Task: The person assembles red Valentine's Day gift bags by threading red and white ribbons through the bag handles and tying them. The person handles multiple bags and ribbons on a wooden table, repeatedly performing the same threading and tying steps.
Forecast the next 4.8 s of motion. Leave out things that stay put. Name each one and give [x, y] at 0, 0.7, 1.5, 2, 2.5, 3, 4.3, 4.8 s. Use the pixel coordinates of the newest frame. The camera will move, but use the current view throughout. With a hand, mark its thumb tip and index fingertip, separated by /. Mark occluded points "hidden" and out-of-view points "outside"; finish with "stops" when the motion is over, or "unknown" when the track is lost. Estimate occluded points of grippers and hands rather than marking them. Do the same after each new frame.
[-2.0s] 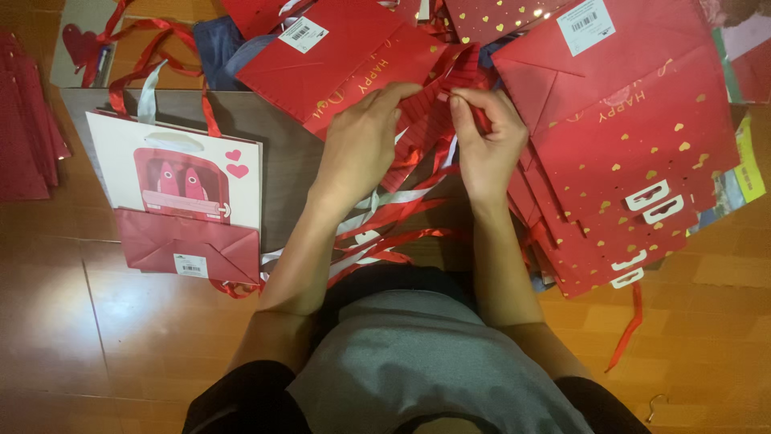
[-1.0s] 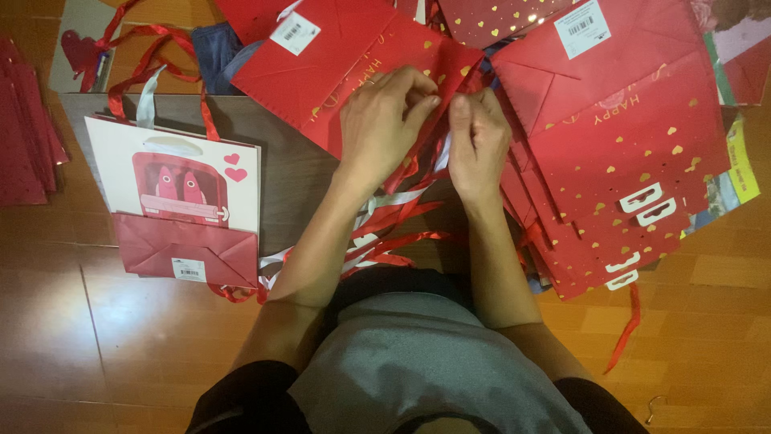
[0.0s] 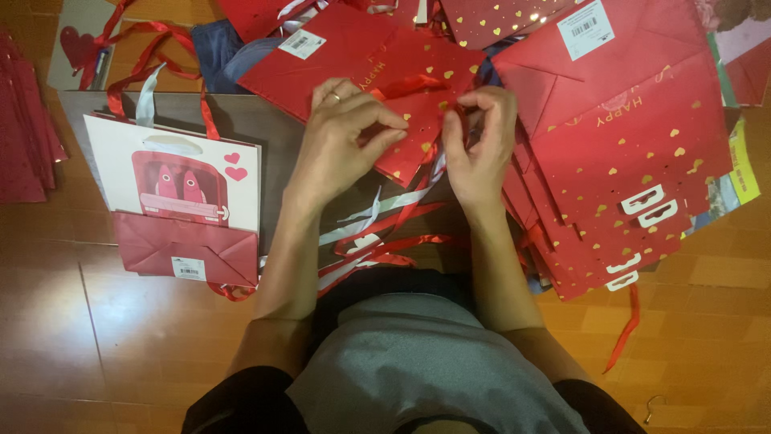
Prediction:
left hand: [400, 137]/[393, 129] [396, 135]/[407, 125] [387, 147]/[392, 141] [393, 129]/[396, 127] stops
right hand: [451, 111]/[464, 99] [428, 139]/[430, 113] [434, 133]/[434, 113] [433, 129]/[436, 116] [438, 132]/[439, 117] [435, 130]/[437, 116] [423, 137]/[450, 100] [420, 135]/[434, 123]

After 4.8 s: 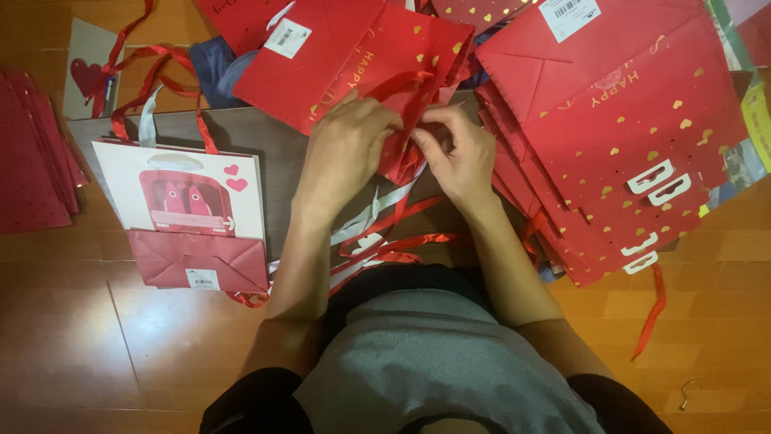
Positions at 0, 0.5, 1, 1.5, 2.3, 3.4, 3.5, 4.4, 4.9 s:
red gift bag with gold hearts: [352, 75] [353, 73] [353, 74] [354, 71] [325, 59] outside stops
red gift bag with white hang tab: [608, 84] [608, 84] [608, 84] [608, 84] [608, 84] [608, 84] [608, 84] [608, 84] [611, 112]
left hand: [387, 131]/[396, 122] [388, 131]/[394, 125] [391, 130]/[397, 124] [424, 153]/[403, 126] [358, 106]/[350, 103] [511, 423]/[543, 392] [512, 433]/[549, 394] [588, 249]/[657, 163] [583, 230]/[610, 180]
right hand: [415, 131]/[428, 117] [421, 134]/[420, 120] [419, 136]/[418, 120] [421, 139]/[420, 129] [465, 148]/[460, 89] [413, 4]/outside [411, 7]/outside [460, 125]/[496, 66] [459, 126]/[482, 75]

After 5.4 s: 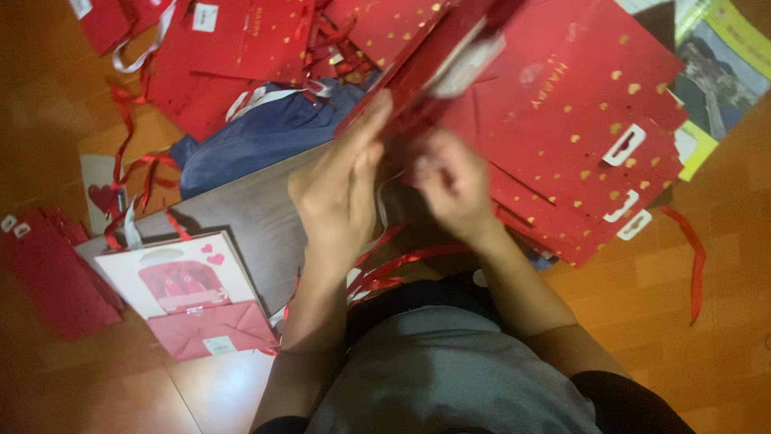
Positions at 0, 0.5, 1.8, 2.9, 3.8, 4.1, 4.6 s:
red gift bag with white hang tab: [428, 70] [299, 120] [268, 131] [272, 131] [276, 131] [271, 131] [270, 134]
red satin ribbon: hidden hidden [364, 130] [362, 143] [357, 163] [359, 162] [365, 161]
left hand: [372, 142]/[373, 110] [385, 215]/[346, 167] [369, 160]/[323, 101] [358, 164]/[330, 131] [323, 153]/[326, 145] [324, 154]/[328, 143] [332, 161]/[330, 152]
right hand: [415, 158]/[412, 150] [378, 168]/[361, 177] [386, 129]/[376, 113] [353, 113]/[353, 108] [338, 159]/[336, 153] [337, 162]/[336, 154] [340, 158]/[343, 153]

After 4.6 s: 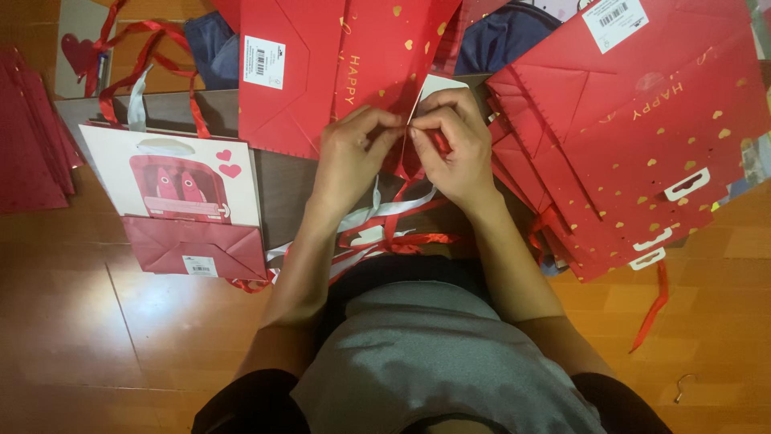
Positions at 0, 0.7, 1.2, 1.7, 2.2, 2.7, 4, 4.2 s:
red satin ribbon: [436, 142] [396, 135] [402, 124] [402, 105] [403, 96] [412, 94] [409, 148] [409, 151]
left hand: [396, 130]/[398, 120] [334, 115]/[332, 114] [394, 87]/[397, 54] [415, 82]/[419, 67] [427, 83]/[416, 79] [442, 114]/[422, 65] [384, 96]/[384, 93] [389, 101]/[389, 95]
right hand: [413, 131]/[420, 127] [439, 117]/[461, 61] [437, 114]/[454, 57] [434, 118]/[446, 59] [456, 105]/[437, 70] [443, 91]/[437, 45] [493, 84]/[485, 66] [486, 106]/[472, 81]

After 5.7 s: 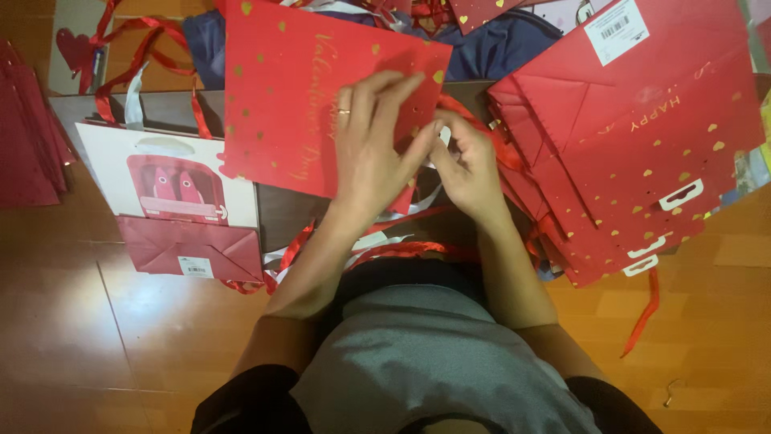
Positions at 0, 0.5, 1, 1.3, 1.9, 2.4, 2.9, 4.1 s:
red gift bag with white hang tab: [331, 102] [327, 95] [327, 98] [326, 96] [326, 95] [327, 96] [326, 94] [356, 94]
long red satin ribbon: [496, 142] [496, 142] [496, 142] [496, 142] [496, 142] [450, 92] [428, 114] [474, 141]
left hand: [436, 123]/[414, 72] [426, 135]/[423, 68] [408, 106]/[410, 72] [407, 105]/[408, 72] [407, 103]/[407, 72] [405, 105]/[407, 73] [406, 103]/[407, 72] [404, 94]/[415, 83]
right hand: [429, 135]/[420, 120] [461, 120]/[449, 92] [420, 148]/[419, 114] [419, 146]/[423, 125] [461, 126]/[488, 77] [458, 121]/[466, 90] [443, 138]/[446, 128] [493, 138]/[488, 140]

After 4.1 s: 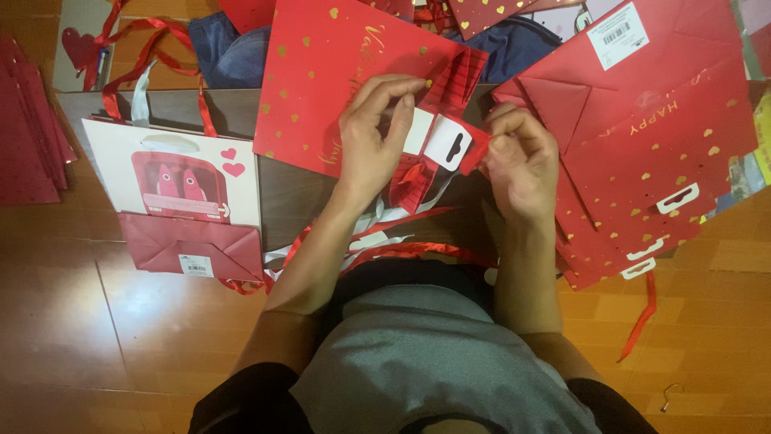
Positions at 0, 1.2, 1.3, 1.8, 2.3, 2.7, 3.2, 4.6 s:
red gift bag with white hang tab: [361, 94] [359, 92] [360, 92] [365, 94] [341, 80] [346, 83] [341, 84] [349, 89]
long red satin ribbon: [479, 142] [541, 123] [560, 123] [495, 126] stops
red satin ribbon: [395, 222] [395, 222] [395, 222] [395, 222] [395, 222] [406, 221] [404, 219] [440, 144]
stack of red gift bags: [626, 142] [626, 142] [626, 142] [614, 137] [605, 139] stops
left hand: [409, 95]/[420, 84] [419, 103]/[424, 92] [424, 107]/[428, 91] [454, 151]/[446, 96] [432, 114]/[424, 69] [433, 119]/[428, 71] [429, 117]/[421, 70] [428, 128]/[439, 120]
right hand: [497, 140]/[492, 141] [658, 156]/[642, 131] [651, 178]/[629, 152] [662, 124]/[722, 109] [499, 176]/[505, 154] [380, 251]/[366, 231] [429, 203]/[430, 195] [451, 140]/[455, 133]

